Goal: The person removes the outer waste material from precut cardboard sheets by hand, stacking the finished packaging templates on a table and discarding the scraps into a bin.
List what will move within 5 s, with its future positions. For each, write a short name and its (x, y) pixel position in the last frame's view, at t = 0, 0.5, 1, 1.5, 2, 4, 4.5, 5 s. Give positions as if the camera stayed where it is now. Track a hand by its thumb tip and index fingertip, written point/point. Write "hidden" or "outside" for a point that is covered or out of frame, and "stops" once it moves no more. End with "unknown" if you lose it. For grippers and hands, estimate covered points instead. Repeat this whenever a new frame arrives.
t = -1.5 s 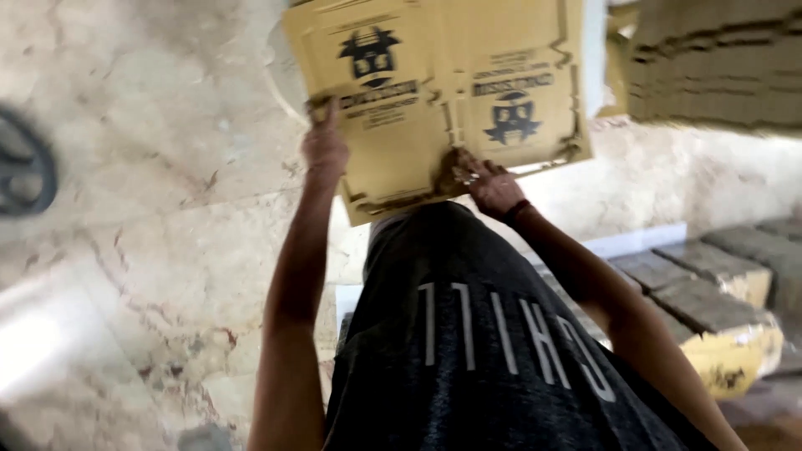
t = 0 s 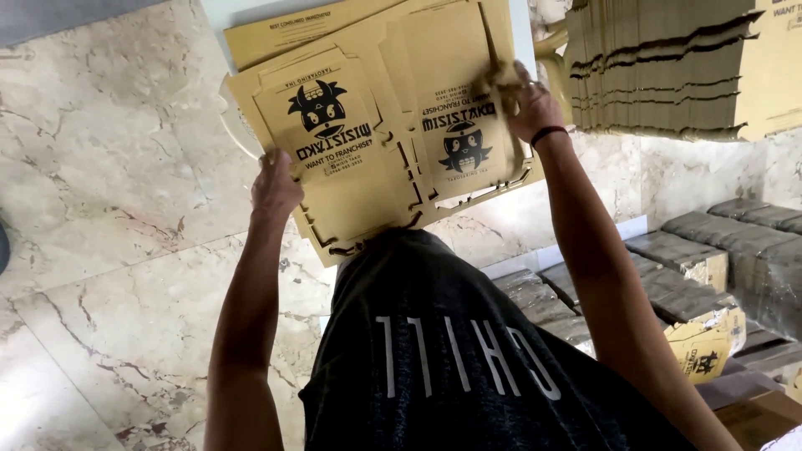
cardboard waste frame with two openings: (395, 119) (386, 120) (394, 118) (406, 107) (412, 79) outside outside outside
left hand: (293, 185)/(287, 161) (283, 189)/(285, 165) (283, 183)/(290, 161) (269, 172)/(282, 159) (259, 154)/(281, 117) outside outside (234, 91)/(178, 76)
right hand: (506, 97)/(517, 62) (506, 90)/(497, 74) (512, 100)/(511, 84) (546, 76)/(530, 64) (568, 53)/(556, 47) unknown

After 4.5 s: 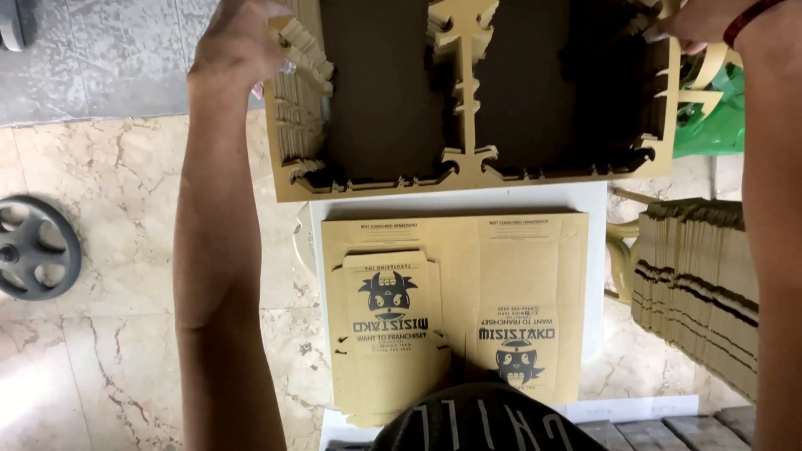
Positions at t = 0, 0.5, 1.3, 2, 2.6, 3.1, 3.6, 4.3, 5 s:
cardboard waste frame with two openings: (467, 69) (361, 217) stops
bunch of printed cardboard box templates: (391, 336) (391, 336) (387, 369) (507, 383) outside outside outside outside outside
left hand: (271, 69)/(287, 15) (306, 309)/(263, 289) (358, 444)/(355, 423) outside (444, 426)/(436, 400) (381, 413)/(375, 399) (347, 391)/(320, 391) outside/(799, 345) (721, 413)/(745, 379)
right hand: (656, 32)/(701, 42) (608, 296)/(582, 261) (457, 397)/(460, 379) (566, 432)/(572, 400) outside outside outside outside outside

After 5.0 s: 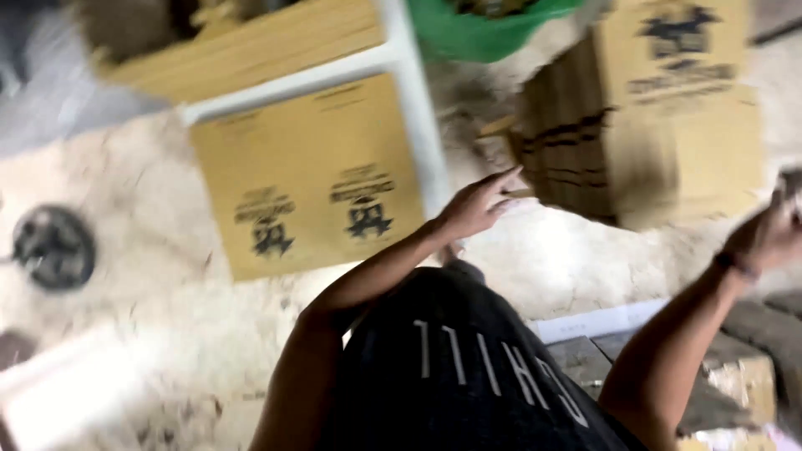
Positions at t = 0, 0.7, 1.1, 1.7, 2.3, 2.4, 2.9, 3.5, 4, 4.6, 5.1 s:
precut cardboard sheet with two logos: (311, 175) (303, 188) (293, 186) (298, 191) (291, 185) (290, 182) (293, 183) (304, 175) (301, 181) (299, 178) (293, 179)
left hand: (507, 207)/(516, 170) (240, 264)/(236, 259) (231, 268)/(224, 262) (222, 260)/(226, 252) (227, 257)/(219, 249) (223, 257)/(216, 247) (225, 260)/(228, 252) (243, 267)/(230, 256) (236, 269)/(224, 258) stops
right hand: (787, 172)/(782, 184) (429, 234)/(442, 233) (430, 233)/(441, 231) (435, 241)/(442, 234) (421, 237)/(433, 233) (420, 237)/(431, 234) (432, 233)/(439, 233) (422, 244)/(429, 240) (438, 240)/(439, 246) (424, 238)/(429, 236) (396, 249)/(404, 248)

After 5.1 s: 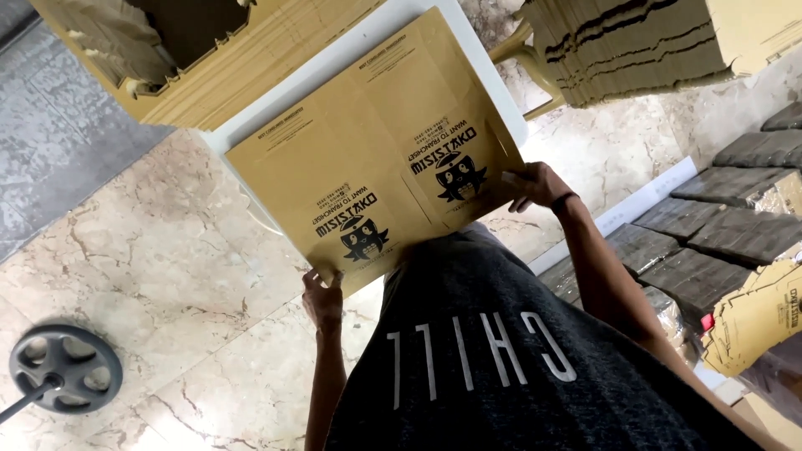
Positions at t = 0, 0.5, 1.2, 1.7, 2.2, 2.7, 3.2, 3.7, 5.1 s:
precut cardboard sheet with two logos: (378, 150) (383, 163) (386, 175) (394, 169) (390, 165) (397, 167) (394, 166) (387, 162) (385, 166)
left hand: (341, 273)/(320, 269) (335, 283)/(315, 273) (477, 199)/(493, 149) (479, 200)/(495, 148) (482, 183)/(499, 149) (486, 157)/(476, 106) (475, 151)/(473, 110) (479, 119)/(431, 78) (459, 146)/(479, 111)
right hand: (508, 181)/(508, 180) (509, 193)/(507, 195) (491, 211)/(488, 217) (496, 208)/(496, 225) (501, 205)/(504, 217) (501, 152)/(501, 170) (487, 126)/(488, 145) (486, 133)/(493, 154) (476, 125)/(483, 149)

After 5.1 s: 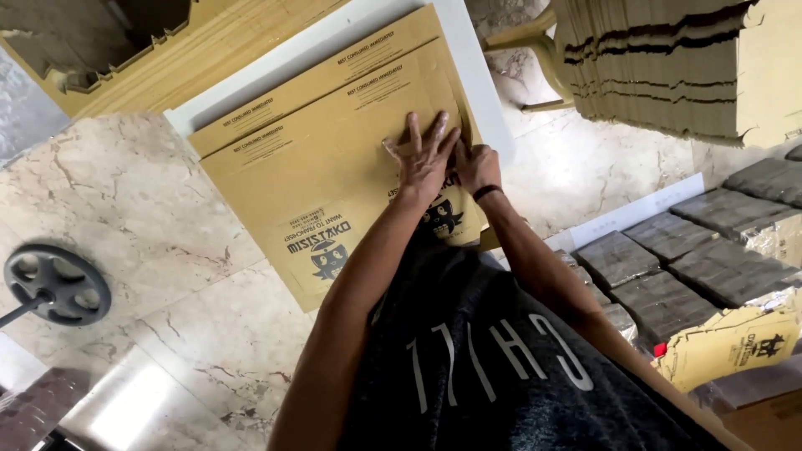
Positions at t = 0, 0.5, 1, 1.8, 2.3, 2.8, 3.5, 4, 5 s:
precut cardboard sheet with two logos: (351, 173) (342, 166) (346, 165) (360, 166) (353, 167) (355, 168) (349, 184) (357, 191) (356, 188)
left hand: (433, 161)/(458, 129) (436, 158)/(456, 130) (433, 158)/(448, 137) (430, 68)/(432, 56) (429, 79)/(437, 54) (428, 56)/(436, 48) (353, 147)/(370, 104) (390, 162)/(396, 106) (356, 266)/(357, 219)
right hand: (454, 142)/(458, 168) (448, 130)/(454, 168) (450, 99)/(466, 118) (440, 56)/(445, 85) (424, 59)/(441, 87) (414, 66)/(446, 97) (352, 131)/(375, 145) (424, 81)/(424, 78) (358, 269)/(372, 271)

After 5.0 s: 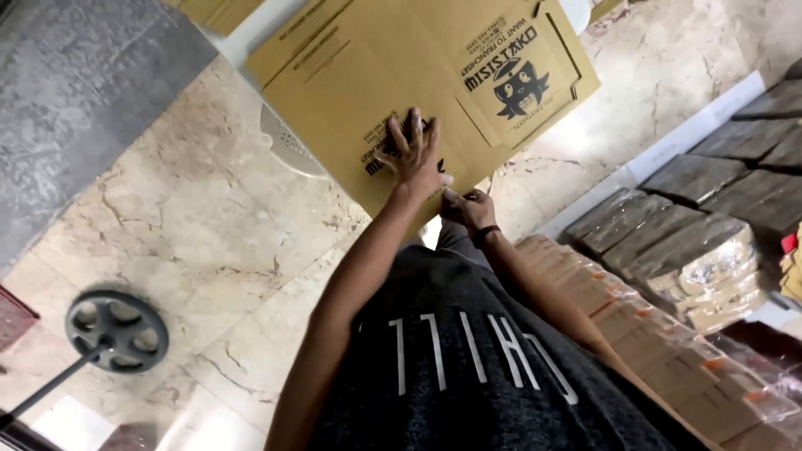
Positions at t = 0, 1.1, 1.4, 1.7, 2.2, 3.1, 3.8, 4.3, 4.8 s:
precut cardboard sheet with two logos: (426, 85) (438, 95) (429, 89) (428, 91) (429, 68) (413, 74) (404, 67) (408, 68) (402, 63)
left hand: (441, 176)/(435, 117) (426, 186)/(419, 117) (414, 163)/(393, 123) (365, 192)/(370, 203) (372, 151)/(385, 168) (336, 161)/(366, 171) (345, 151)/(364, 166) (337, 158)/(363, 167) (312, 149)/(342, 157)
right hand: (441, 186)/(453, 191) (410, 227)/(407, 236) (397, 216)/(402, 225) (400, 242)/(415, 235) (393, 180)/(411, 179) (344, 159)/(378, 168) (326, 164)/(368, 150) (324, 159)/(365, 156) (339, 157)/(365, 159)

